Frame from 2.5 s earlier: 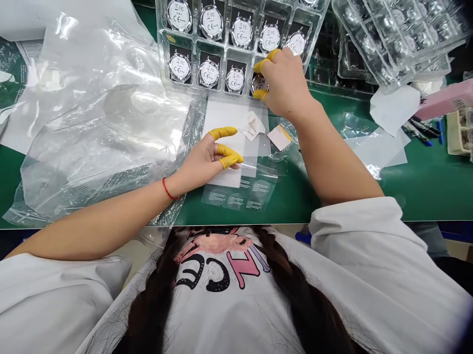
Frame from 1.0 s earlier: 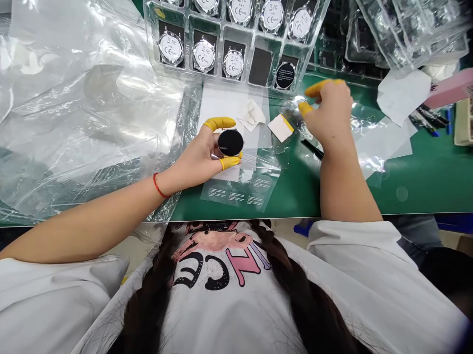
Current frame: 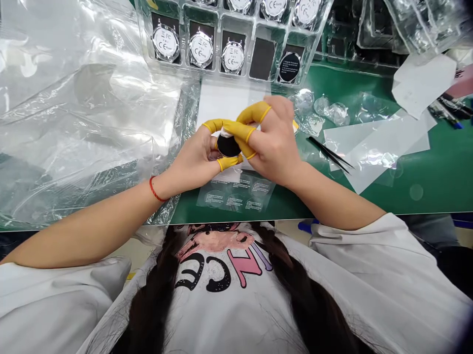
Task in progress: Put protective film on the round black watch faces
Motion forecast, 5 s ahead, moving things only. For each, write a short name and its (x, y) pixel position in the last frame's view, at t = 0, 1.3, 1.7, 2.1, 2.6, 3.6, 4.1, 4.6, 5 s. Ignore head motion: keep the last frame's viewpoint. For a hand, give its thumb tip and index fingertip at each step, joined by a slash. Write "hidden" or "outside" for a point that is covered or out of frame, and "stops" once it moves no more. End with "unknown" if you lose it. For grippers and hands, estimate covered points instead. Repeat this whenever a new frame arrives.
round black watch: (228, 144) (218, 125) (233, 140) (233, 142) (233, 142) (231, 140) stops
small white wiping cloth: (227, 132) (248, 124) stops
small yellow-edged squeegee: (296, 125) (296, 125) (296, 125) (296, 125) (296, 125) (296, 125) (284, 120) (237, 120) (254, 104)
clear sheet of printed films: (236, 194) (238, 177) (249, 180) stops
round protective film with white text: hidden hidden (238, 142) (233, 144) (233, 144) (231, 141) stops
left hand: (244, 161)/(237, 127) (236, 147)/(219, 104) (244, 163)/(238, 123) (246, 166)/(239, 125) (246, 165)/(238, 125) (243, 162)/(236, 123) stops
right hand: (233, 136)/(222, 140) (252, 136)/(256, 134) (243, 124)/(253, 135) (233, 129)/(244, 134) (235, 128)/(244, 135) (248, 125)/(255, 119) (285, 128)/(290, 123) (234, 126)/(237, 128) (251, 109)/(256, 104)

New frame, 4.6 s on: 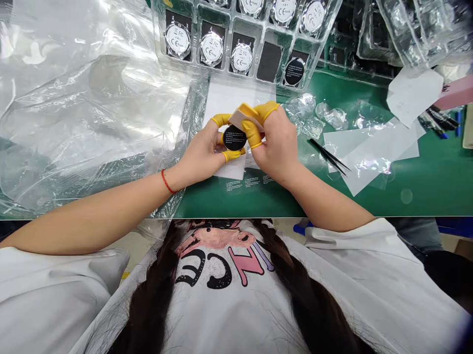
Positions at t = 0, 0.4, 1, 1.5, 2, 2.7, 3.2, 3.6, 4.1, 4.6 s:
round black watch: (235, 137) (236, 137) (238, 137) (266, 67) (270, 63) stops
round black watch: (242, 57) (242, 57) (242, 57) (242, 57) (238, 100) (237, 138) (235, 134) (233, 132) (235, 132) (230, 125)
small white wiping cloth: (257, 122) (257, 122) (257, 122) (257, 122) (257, 122) (257, 122) (249, 128) (236, 138) (248, 106) hidden
small yellow-edged squeegee: (245, 118) (263, 103) (291, 117) stops
round protective film with white text: (235, 137) (236, 137) (239, 137) (266, 66) (268, 65) stops
left hand: (244, 157)/(238, 124) (246, 157)/(240, 123) (247, 159)/(242, 117) (238, 145)/(236, 115) (224, 111)/(235, 112) (244, 160)/(243, 125) (246, 155)/(238, 120) (246, 150)/(236, 118) (248, 150)/(234, 115) (248, 149)/(231, 108)
right hand: (241, 124)/(243, 127) (259, 107)/(263, 104) (250, 121)/(246, 109) (266, 44)/(263, 38) (239, 101)/(234, 93) (308, 103)/(309, 91) (245, 128)/(238, 128) (235, 138)/(224, 137) (247, 107)/(239, 98) (243, 136)/(242, 138)

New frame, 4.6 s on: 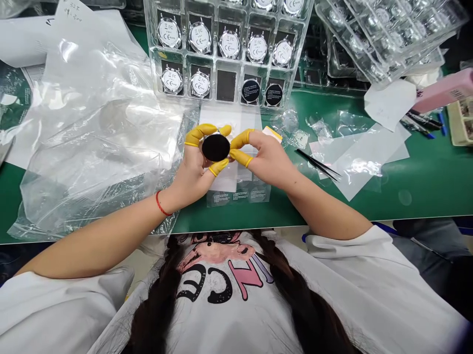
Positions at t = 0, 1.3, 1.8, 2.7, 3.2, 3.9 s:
round black watch: (216, 148) (226, 157) (226, 157) (226, 157) (226, 156) (223, 154)
small yellow-edged squeegee: (273, 134) (273, 134) (273, 134) (273, 134) (273, 134) (242, 142)
left hand: (233, 166)/(217, 132) (233, 172)/(230, 144) stops
right hand: (231, 154)/(231, 156) (231, 148)/(235, 152) (231, 148)/(235, 152) (234, 149)/(235, 152) (236, 147)/(238, 149) (247, 147)/(247, 146)

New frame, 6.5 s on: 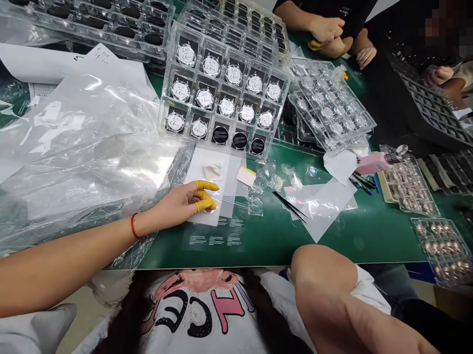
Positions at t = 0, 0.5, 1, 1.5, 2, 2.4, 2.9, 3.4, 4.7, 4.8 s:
round black watch: (199, 128) (199, 128) (202, 135) (212, 195) (212, 196) (205, 185) (204, 183) (204, 181) (207, 180) (210, 184)
small white wiping cloth: (212, 171) (212, 171) (212, 171) (212, 171) (212, 171) (198, 196) (197, 194) (223, 176) stops
clear sheet of printed films: (215, 234) (215, 234) (217, 212) (224, 234) (224, 234) (224, 234) (224, 234) (224, 234) (244, 204) (242, 207)
round protective film with white text: hidden hidden hidden hidden hidden hidden hidden hidden (226, 170) (212, 185)
left hand: (217, 200)/(218, 192) (215, 200)/(217, 190) (211, 181)/(211, 170) (221, 213)/(224, 177) (217, 211)/(215, 186) (209, 203)/(209, 177) (211, 199)/(206, 172) (215, 197)/(205, 172) (215, 197)/(208, 167) (217, 201)/(213, 171)

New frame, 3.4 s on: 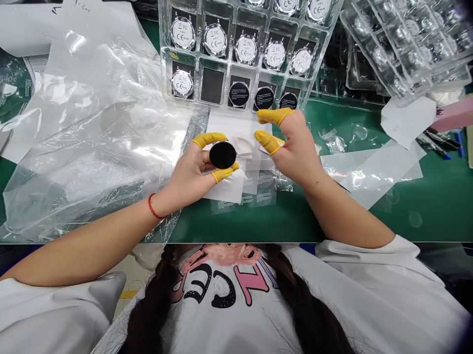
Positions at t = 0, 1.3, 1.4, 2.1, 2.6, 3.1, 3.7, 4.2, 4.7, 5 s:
round black watch: (222, 154) (226, 153) (230, 157) (231, 161) (232, 160) (226, 155) (228, 158) (230, 159) (224, 144) (209, 91)
small yellow-edged squeegee: (272, 146) (272, 146) (272, 146) (272, 146) (272, 146) (272, 146) (232, 159) (247, 136) (256, 137) (261, 138)
clear sheet of printed films: (244, 195) (273, 178) (270, 182) (269, 186) (268, 187) (266, 192) (261, 195) stops
round protective film with white text: hidden (251, 136) (234, 157) (232, 162) (232, 161) (226, 155) (228, 158) (230, 159) (224, 144) (209, 91)
left hand: (237, 171)/(223, 142) (237, 171)/(225, 136) (240, 176)/(232, 141) (242, 179)/(236, 143) (243, 180)/(237, 144) (239, 177)/(229, 139) (236, 176)/(235, 146) (239, 176)/(234, 146) (238, 171)/(232, 137) (235, 168)/(234, 143)
right hand: (254, 135)/(253, 121) (259, 136)/(269, 143) (242, 143)/(252, 151) (233, 152)/(238, 153) (233, 152)/(238, 154) (269, 143)/(271, 135) (236, 164)/(231, 157) (250, 137)/(246, 131) (223, 131)/(218, 111) (214, 68)/(210, 70)

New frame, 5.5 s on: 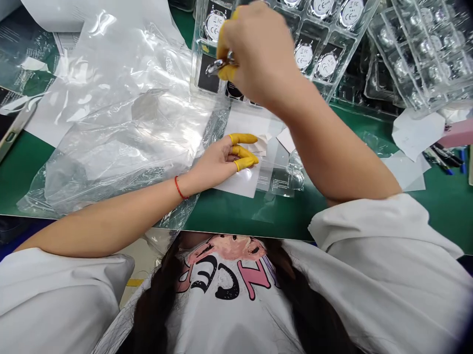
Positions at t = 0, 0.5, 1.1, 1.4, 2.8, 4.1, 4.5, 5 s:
round black watch: (219, 66) (257, 163) (257, 162) (254, 165) (254, 165) (250, 155) stops
small white wiping cloth: (260, 147) (260, 147) (260, 147) (260, 147) (260, 147) (241, 168) (243, 159) (263, 140)
left hand: (257, 161)/(255, 139) (267, 184)/(268, 137) (259, 182)/(266, 151) (254, 183)/(263, 152) (254, 183)/(263, 153) (255, 178)/(256, 145) (265, 175)/(256, 148) (261, 172)/(253, 142)
right hand: (230, 71)/(221, 59) (256, 160)/(254, 154) (316, 121)/(315, 113) (256, 77)/(247, 75) (261, 66)/(253, 66) (250, 173)/(239, 173) (252, 167)/(239, 164) (267, 141)/(252, 134)

